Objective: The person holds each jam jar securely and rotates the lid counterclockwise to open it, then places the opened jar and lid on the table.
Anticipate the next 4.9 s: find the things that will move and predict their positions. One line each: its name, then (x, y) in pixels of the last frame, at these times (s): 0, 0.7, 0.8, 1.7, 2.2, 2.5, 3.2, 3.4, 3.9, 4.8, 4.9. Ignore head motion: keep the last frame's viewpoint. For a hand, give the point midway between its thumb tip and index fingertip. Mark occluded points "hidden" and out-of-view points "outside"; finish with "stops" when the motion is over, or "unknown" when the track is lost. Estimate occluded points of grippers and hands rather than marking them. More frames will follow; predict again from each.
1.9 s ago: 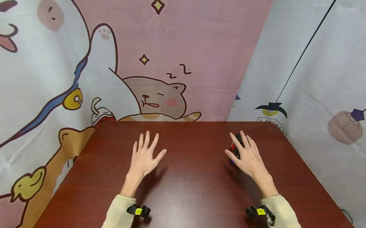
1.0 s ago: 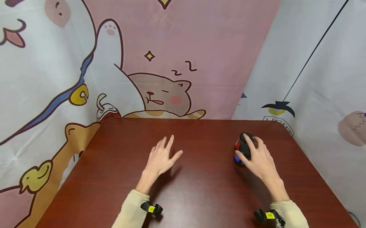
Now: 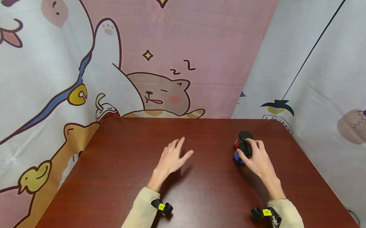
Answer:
left hand: (192, 144) (198, 147) (199, 147) (211, 151) (219, 154) (226, 156) (235, 156) (238, 155) (242, 154) stops

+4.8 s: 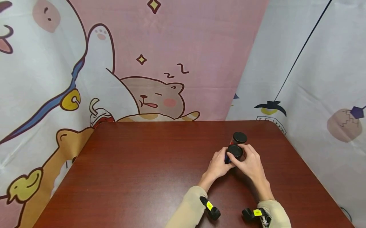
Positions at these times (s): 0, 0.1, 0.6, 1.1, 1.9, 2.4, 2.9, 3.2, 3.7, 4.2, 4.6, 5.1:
blue-labelled jam jar: (231, 157) (231, 157) (228, 157) (221, 155) (213, 153) (208, 153) (203, 152) (197, 151) (188, 150) (186, 149) stops
black jar lid with white inside: (234, 151) (234, 151) (231, 151) (224, 149) (217, 147) (212, 146) (206, 144) (201, 144) (192, 143) stops
left hand: (238, 156) (238, 156) (235, 157) (230, 155) (222, 154) (216, 153) (210, 151) (205, 150) (198, 150) (194, 149) stops
right hand: (239, 151) (238, 151) (235, 151) (228, 149) (219, 147) (214, 146) (209, 144) (203, 144) (194, 144) stops

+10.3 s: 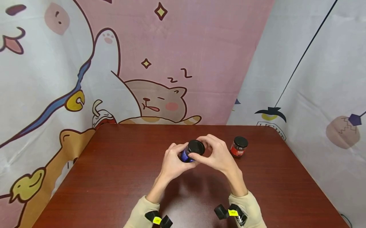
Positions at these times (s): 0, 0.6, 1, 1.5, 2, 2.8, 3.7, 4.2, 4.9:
blue-labelled jam jar: (190, 154) (188, 158) (186, 158) (181, 156) (177, 155) (170, 155) (164, 153) (160, 152) (158, 152)
black jar lid with white inside: (196, 148) (194, 153) (193, 152) (195, 149) (191, 147) (188, 148) (183, 149) (180, 151) (177, 155)
left hand: (201, 154) (199, 160) (197, 161) (191, 157) (186, 155) (179, 154) (171, 152) (167, 151) (165, 152)
right hand: (197, 150) (195, 155) (195, 154) (196, 150) (194, 149) (191, 149) (186, 151) (182, 153) (180, 156)

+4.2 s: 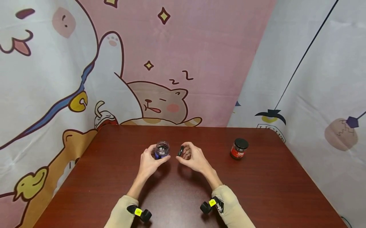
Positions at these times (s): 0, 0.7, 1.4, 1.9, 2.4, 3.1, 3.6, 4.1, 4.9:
black jar lid with white inside: (181, 151) (179, 156) (175, 157) stops
left hand: (169, 151) (166, 152) (165, 153) (165, 152) (165, 152) (165, 152) (164, 147) (164, 143) (173, 141)
right hand: (183, 153) (181, 157) (179, 159) (177, 160) (177, 159) (178, 156) (178, 155) (182, 151) (189, 145)

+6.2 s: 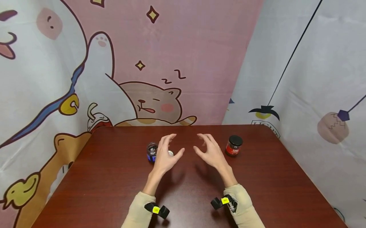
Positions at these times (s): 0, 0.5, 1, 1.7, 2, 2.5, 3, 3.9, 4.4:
red-labelled jam jar with black lid: (234, 146) (234, 146) (234, 146) (234, 146) (234, 146) (234, 145) (232, 147) (230, 151) (229, 152)
left hand: (184, 143) (189, 142) (193, 142) (199, 143) (201, 144) (205, 145) (209, 147) (219, 151) (225, 153)
right hand: (200, 142) (209, 139) (218, 137) (231, 136) (235, 138) (236, 139) (236, 140) (233, 147) (232, 148)

